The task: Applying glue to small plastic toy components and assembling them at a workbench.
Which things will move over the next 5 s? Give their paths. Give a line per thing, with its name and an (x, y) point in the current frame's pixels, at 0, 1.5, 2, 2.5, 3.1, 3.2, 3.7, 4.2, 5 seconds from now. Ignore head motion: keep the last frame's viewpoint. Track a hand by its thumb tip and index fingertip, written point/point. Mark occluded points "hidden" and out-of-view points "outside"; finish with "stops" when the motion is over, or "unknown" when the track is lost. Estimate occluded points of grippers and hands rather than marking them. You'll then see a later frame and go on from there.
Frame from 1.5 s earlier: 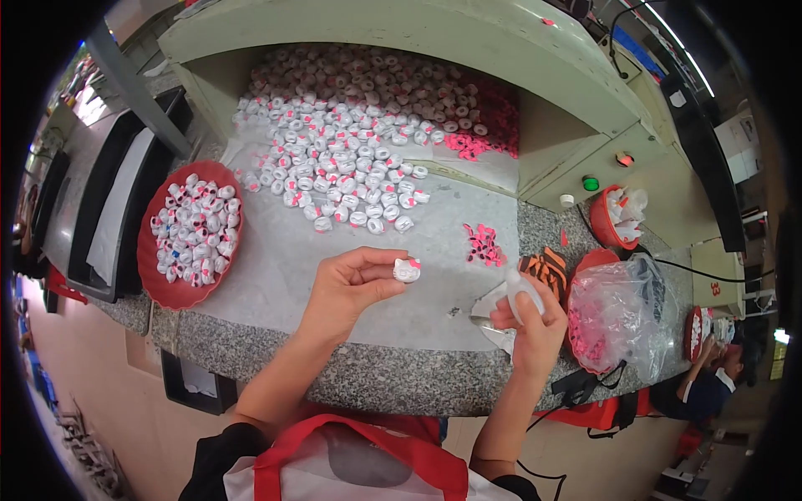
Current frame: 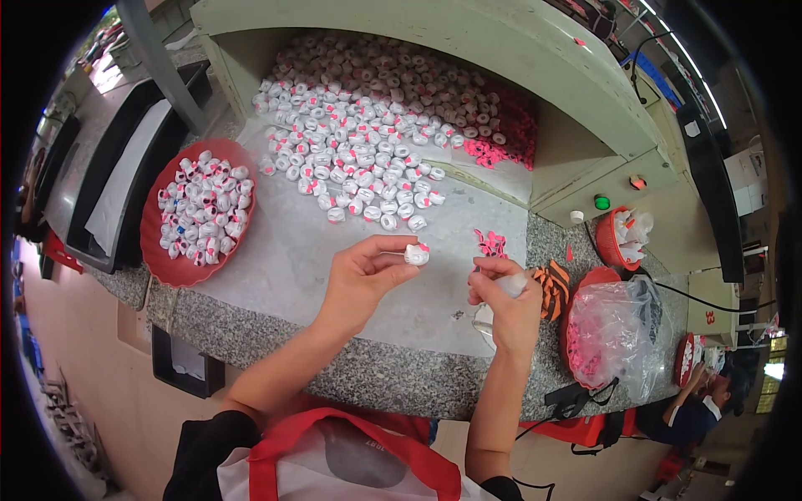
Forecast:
translucent glue bottle: (506, 288) (483, 302) (471, 289) (468, 286) (461, 284) (461, 284) hidden hidden (472, 288)
white and pink toy head: (416, 254) (438, 291) (430, 278) (427, 279) (431, 283) (433, 280) (449, 274) (449, 275) (436, 286)
left hand: (406, 266)/(407, 238) (427, 301)/(430, 269) (421, 290)/(419, 263) (422, 293)/(425, 270) (423, 291)/(425, 271) (424, 289)/(425, 272) (439, 286)/(440, 265) (440, 289)/(442, 266) (432, 298)/(434, 263)
right hand: (474, 278)/(475, 266) (442, 299)/(452, 277) (434, 284)/(443, 275) (434, 284)/(440, 271) (446, 283)/(440, 272) (448, 280)/(441, 270) (465, 268)/(459, 260) (467, 269)/(459, 262) (451, 286)/(446, 274)

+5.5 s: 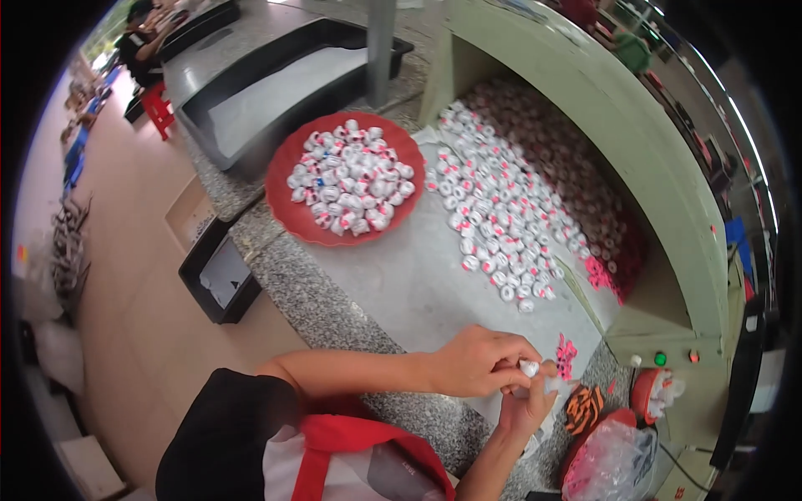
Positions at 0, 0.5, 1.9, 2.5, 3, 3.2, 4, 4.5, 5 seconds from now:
translucent glue bottle: (551, 385) (515, 377) (537, 370) (541, 428) stops
white and pink toy head: (529, 368) (366, 175) hidden hidden hidden hidden hidden hidden hidden
white and pink toy head: hidden hidden (464, 260) (530, 341) stops
left hand: (517, 371)/(532, 349) (365, 181)/(367, 164) (458, 268)/(459, 257) (521, 354)/(535, 324) (519, 357)/(536, 331) stops
right hand: (532, 371)/(531, 373) (508, 356)/(507, 359) (525, 356)/(535, 347) (531, 423)/(554, 409) (528, 413)/(555, 406) stops

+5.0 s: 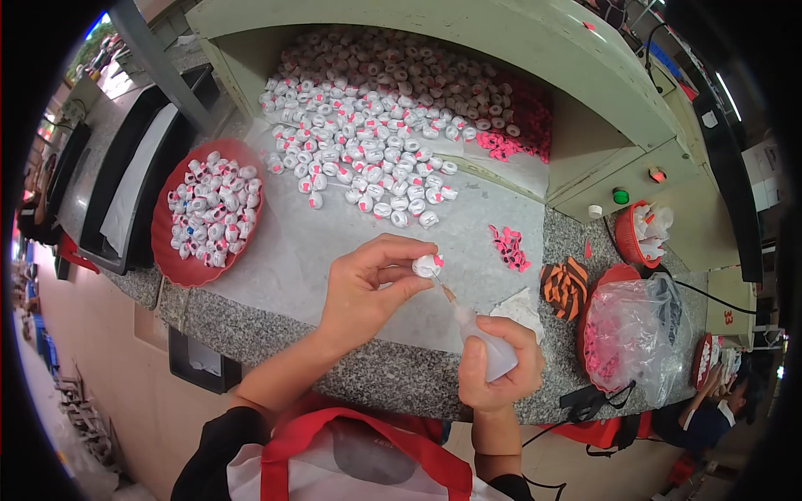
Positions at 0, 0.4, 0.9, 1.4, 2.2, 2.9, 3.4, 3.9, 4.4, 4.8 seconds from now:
translucent glue bottle: (489, 347) (539, 287) (503, 292) (490, 303) (501, 310) (527, 336) (518, 340) (478, 340) (571, 325) (506, 328)
white and pink toy head: (427, 264) (429, 264) (434, 265) (445, 276) (438, 273) (446, 292) (458, 303) (450, 295) (456, 293) (453, 289)
crumpled white tissue: (518, 312) (518, 312) (518, 312) (518, 312) (518, 312) (518, 308) (489, 302) (461, 298) (561, 296) (539, 287)
tiny pink and black toy glasses: hidden hidden (458, 271) (449, 280) (439, 280) (447, 297) (461, 308) (461, 303) (461, 297) (457, 294)
left hand: (421, 281)/(427, 247) (428, 282)/(430, 249) (432, 281)/(435, 252) (434, 291)/(445, 261) (425, 277)/(437, 253) (431, 291)/(444, 273) (442, 300)/(454, 286) (441, 297)/(449, 284) (444, 300)/(451, 277) (439, 293)/(448, 272)
right hand: (470, 336)/(489, 318) (540, 282)/(537, 272) (469, 282)/(473, 277) (452, 290)/(462, 276) (467, 296)/(483, 275) (516, 323)/(525, 318) (496, 316)/(503, 309) (462, 313)/(467, 304) (564, 302)/(574, 296) (472, 314)/(485, 287)

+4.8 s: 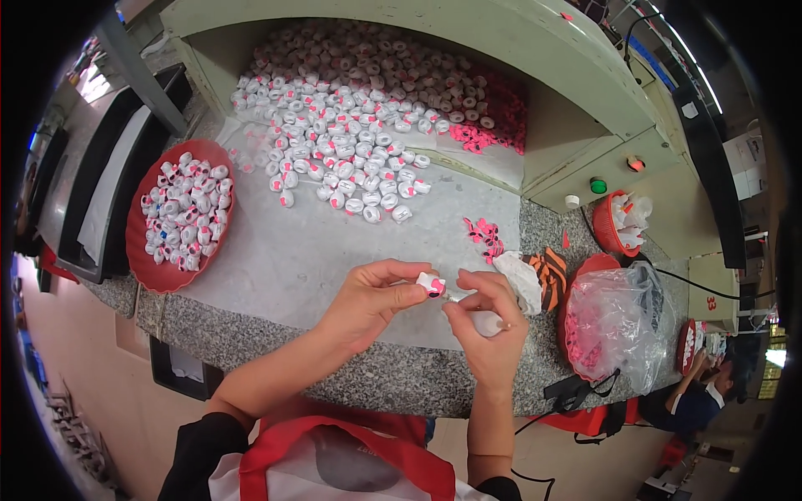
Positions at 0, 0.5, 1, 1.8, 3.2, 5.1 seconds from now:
translucent glue bottle: (486, 323) (522, 289) (485, 327) (459, 338) (518, 298) (504, 296)
crumpled white tissue: (519, 281) (508, 264) (447, 289) (444, 287) (543, 265) (543, 265)
left hand: (416, 289)/(425, 267) (417, 284)/(432, 269) (421, 283)/(435, 272) (417, 295)/(429, 279) (417, 283)/(432, 252) (404, 290)/(419, 252)
right hand: (451, 309)/(464, 282) (504, 277)/(510, 265) (455, 304)/(464, 291) (448, 312)/(453, 305) (500, 278)/(510, 271) (498, 294)/(504, 273)

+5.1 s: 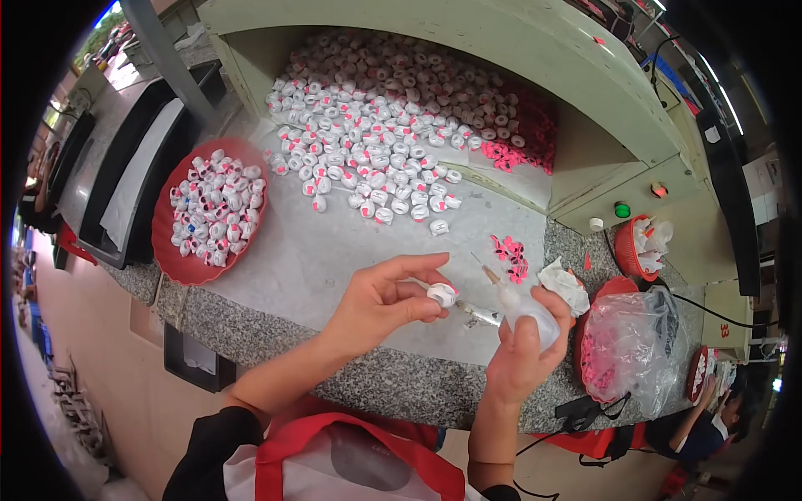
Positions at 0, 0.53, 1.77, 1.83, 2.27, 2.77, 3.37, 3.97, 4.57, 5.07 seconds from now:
translucent glue bottle: (526, 313) (479, 363) (481, 359) (485, 360) (488, 357) (487, 358) (521, 277) (496, 285) (487, 308) (490, 314)
white and pink toy head: (441, 294) (430, 280) (430, 278) (430, 278) (429, 277) (431, 282) (439, 288) (432, 271) (439, 282) (444, 291)
left hand: (432, 301)/(448, 266) (424, 296)/(427, 260) (422, 296)/(425, 261) (423, 296)/(425, 261) (423, 296)/(425, 262) (424, 301)/(429, 266) (434, 304)/(439, 274) (429, 289)/(431, 256) (430, 297)/(439, 265) (433, 304)/(445, 277)
right hand: (521, 311)/(527, 291) (460, 353)/(486, 335) (465, 347)/(488, 331) (465, 348)/(490, 332) (469, 345)/(495, 330) (470, 350)/(485, 334) (515, 274)/(525, 269) (474, 286)/(476, 282) (447, 296)/(457, 290) (448, 306)/(456, 286)

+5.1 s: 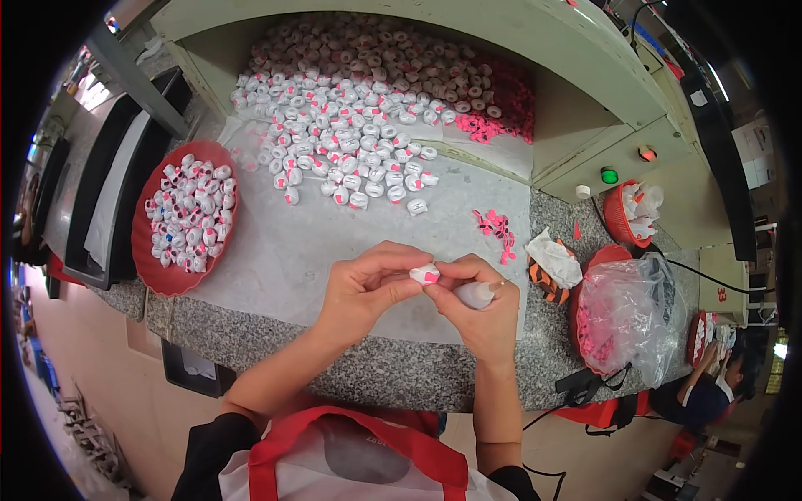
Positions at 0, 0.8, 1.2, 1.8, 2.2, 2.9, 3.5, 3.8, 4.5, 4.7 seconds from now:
translucent glue bottle: (476, 294) (482, 295) (481, 290) (438, 276) (428, 288) (498, 262) (475, 342) stops
white and pink toy head: (425, 274) (430, 279) (429, 288) (392, 274) (358, 272) hidden hidden hidden hidden hidden
white and pink toy head: hidden hidden hidden hidden hidden (384, 240) (408, 266) stops
left hand: (415, 289)/(424, 260) (414, 292)/(413, 260) (417, 303)/(415, 276) (389, 291)/(389, 273) (354, 282)/(348, 263) (383, 247)/(388, 223) (409, 287)/(396, 252) (410, 286)/(397, 251) unknown
right hand: (431, 290)/(438, 268) (433, 295)/(445, 268) (434, 295)/(441, 275) (399, 282)/(403, 270) (392, 286)/(401, 283) (489, 267)/(505, 247) (453, 331)/(481, 311) (457, 327)/(481, 309) (452, 330)/(475, 312) (457, 325)/(479, 309)

